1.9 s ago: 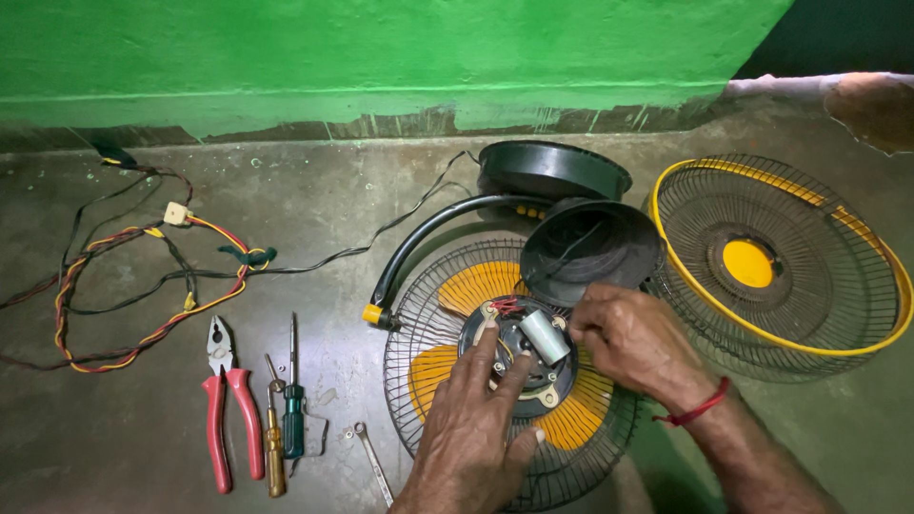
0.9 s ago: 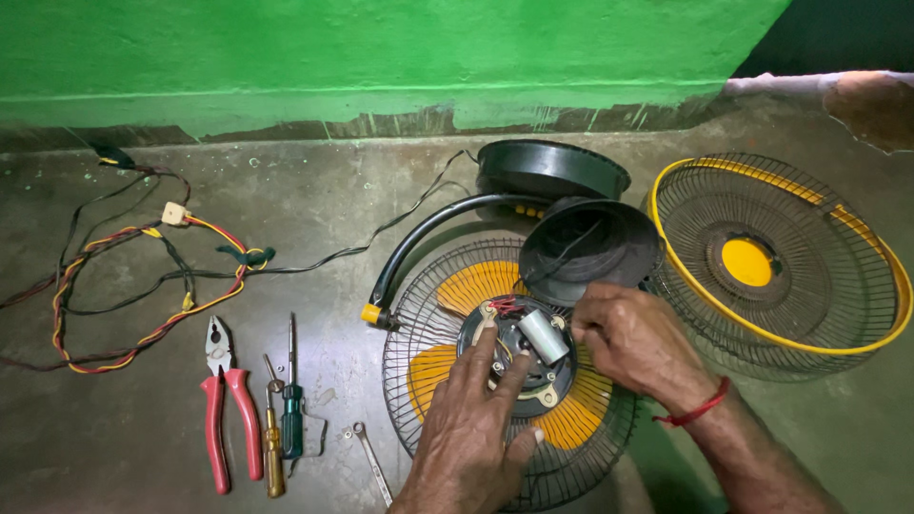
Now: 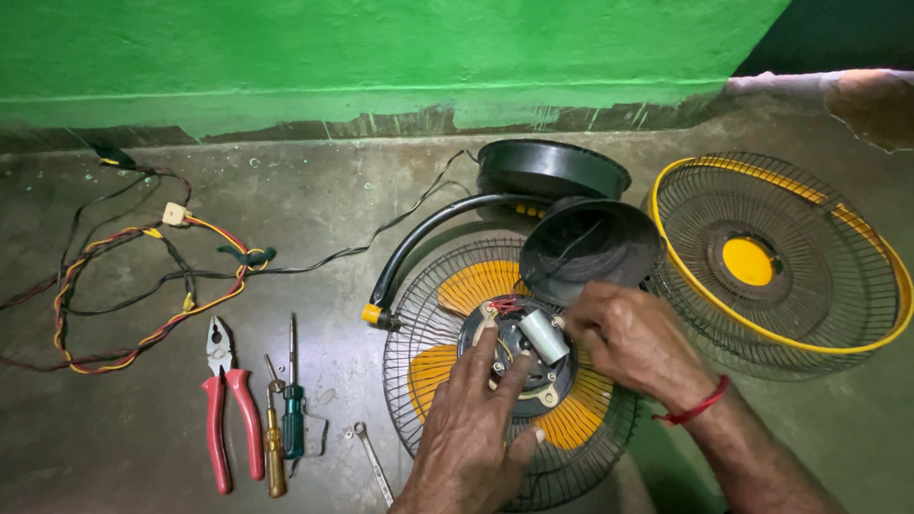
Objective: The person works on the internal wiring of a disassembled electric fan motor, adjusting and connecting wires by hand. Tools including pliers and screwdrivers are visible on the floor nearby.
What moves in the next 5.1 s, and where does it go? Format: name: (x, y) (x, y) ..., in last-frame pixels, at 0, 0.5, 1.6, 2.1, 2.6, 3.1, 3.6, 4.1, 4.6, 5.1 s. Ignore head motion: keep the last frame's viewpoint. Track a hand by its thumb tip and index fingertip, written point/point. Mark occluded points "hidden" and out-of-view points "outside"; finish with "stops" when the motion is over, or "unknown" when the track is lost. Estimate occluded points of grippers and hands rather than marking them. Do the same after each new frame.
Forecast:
silver cylindrical capacitor: (544, 337) (545, 337) (540, 338) (542, 337) (537, 340) (540, 342) (545, 335) (527, 330) (540, 330) (540, 330)
left hand: (529, 443)/(522, 356) (530, 442)/(521, 355) (530, 444)/(521, 355) (530, 443)/(521, 354) (531, 444)/(519, 356) (535, 448)/(521, 361) (533, 443)/(516, 354) (486, 413)/(468, 379) (321, 394)/(315, 383) (313, 395)/(306, 380)
right hand: (592, 332)/(577, 323) (564, 332)/(556, 317) (557, 329)/(558, 311) (563, 329)/(567, 316) (559, 328)/(565, 318) (560, 330)/(567, 321) (563, 328)/(570, 317) (543, 341)/(542, 321) (363, 442)/(369, 410) (331, 476)/(321, 439)

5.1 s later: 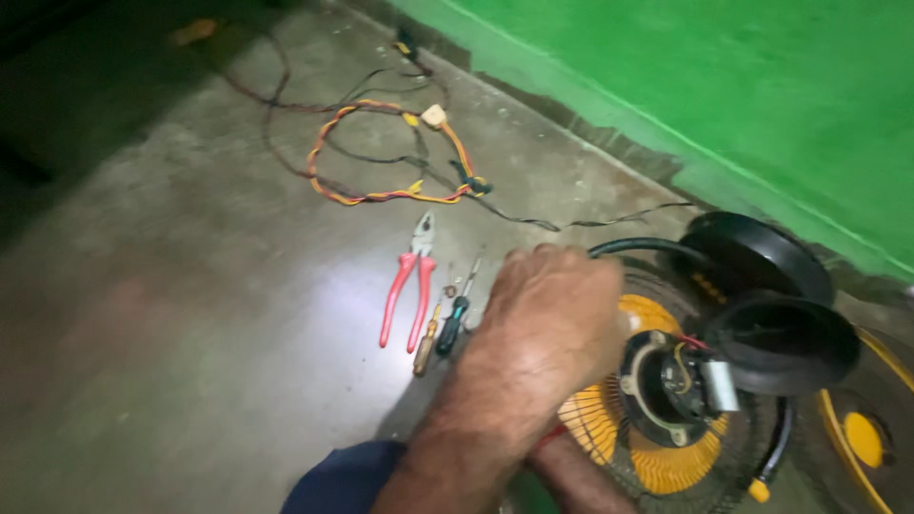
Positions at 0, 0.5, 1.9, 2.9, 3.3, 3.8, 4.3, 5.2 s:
left hand: (618, 321)/(597, 307) (639, 353)/(623, 311) (684, 436)/(696, 369) (683, 439)/(697, 371) (683, 440)/(694, 371) stops
right hand: (463, 388)/(467, 354) (574, 408)/(585, 370) (722, 370)/(720, 354) (718, 361)/(715, 348) (713, 360)/(704, 344) (708, 369)/(702, 345) (709, 359)/(704, 347) (705, 360)/(709, 351)

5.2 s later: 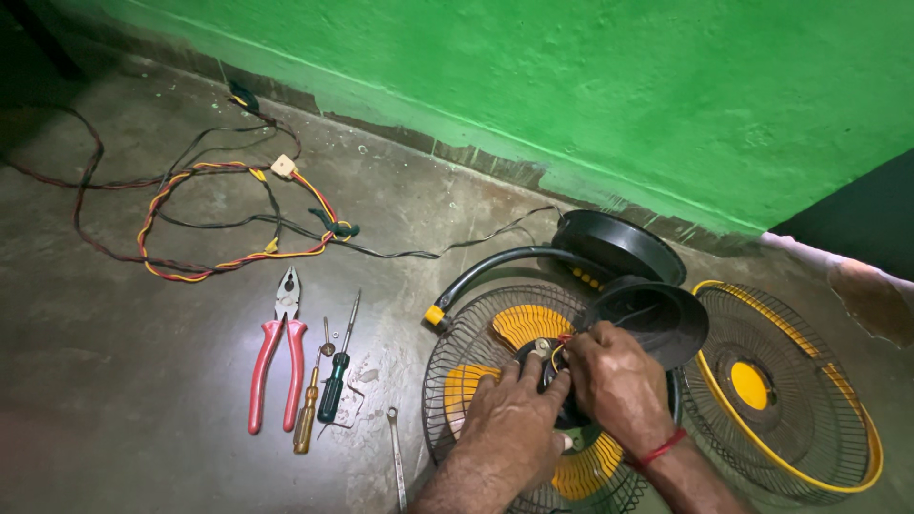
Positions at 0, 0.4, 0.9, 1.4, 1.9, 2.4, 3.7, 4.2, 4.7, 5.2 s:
right hand: (570, 357)/(573, 347) (568, 357)/(571, 346) (563, 351)/(570, 345) (571, 357)/(568, 343) (571, 361)/(566, 343) (583, 363)/(580, 349) (579, 391)/(574, 350) stops

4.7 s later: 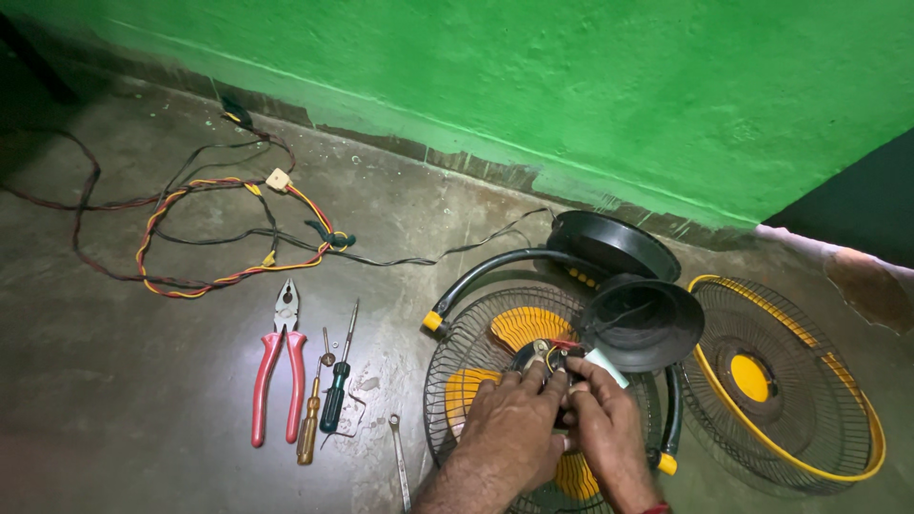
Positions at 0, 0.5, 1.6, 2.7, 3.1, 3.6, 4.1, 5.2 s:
right hand: (577, 388)/(570, 363) (576, 391)/(571, 358) (577, 385)/(570, 361) (576, 387)/(563, 368) (575, 388)/(570, 358) (578, 388)/(573, 361) (576, 387)/(571, 359) (577, 366)/(569, 352)

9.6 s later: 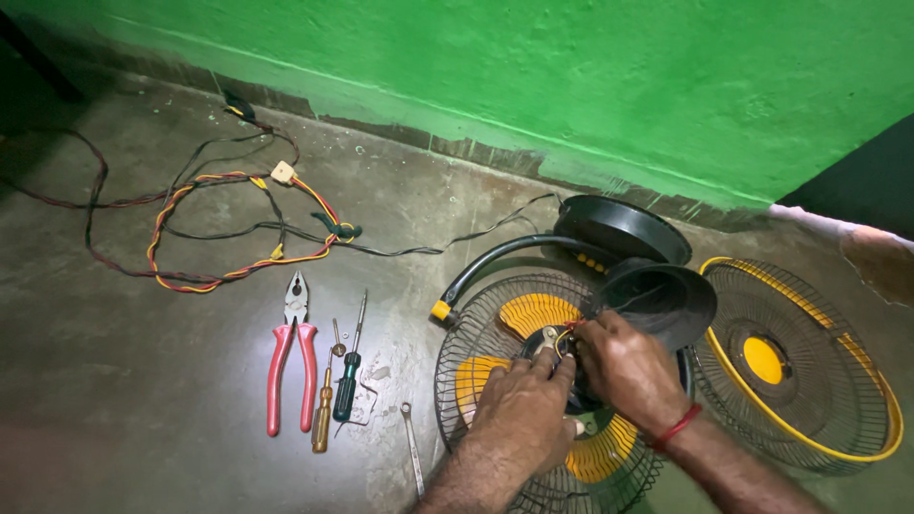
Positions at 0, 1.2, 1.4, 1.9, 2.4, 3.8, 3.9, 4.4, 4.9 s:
electric fan with yellow blades and exposed motor: (564, 383) (570, 389) (571, 387) (569, 384) (574, 384) (602, 391) stops
left hand: (572, 431)/(563, 357) (506, 381)/(480, 330) (503, 388)/(482, 334) (476, 374)/(442, 364) (478, 373)/(481, 395) (424, 370)/(492, 365) (423, 372)/(493, 373) (455, 374)/(524, 385) (461, 367)/(534, 383)
right hand: (584, 347)/(581, 328) (614, 434)/(644, 401) (600, 436)/(643, 404) (616, 426)/(646, 384) (621, 421)/(649, 374) (535, 510)/(550, 420) (539, 511)/(551, 420) (533, 505)/(549, 421) (540, 509)/(539, 418)

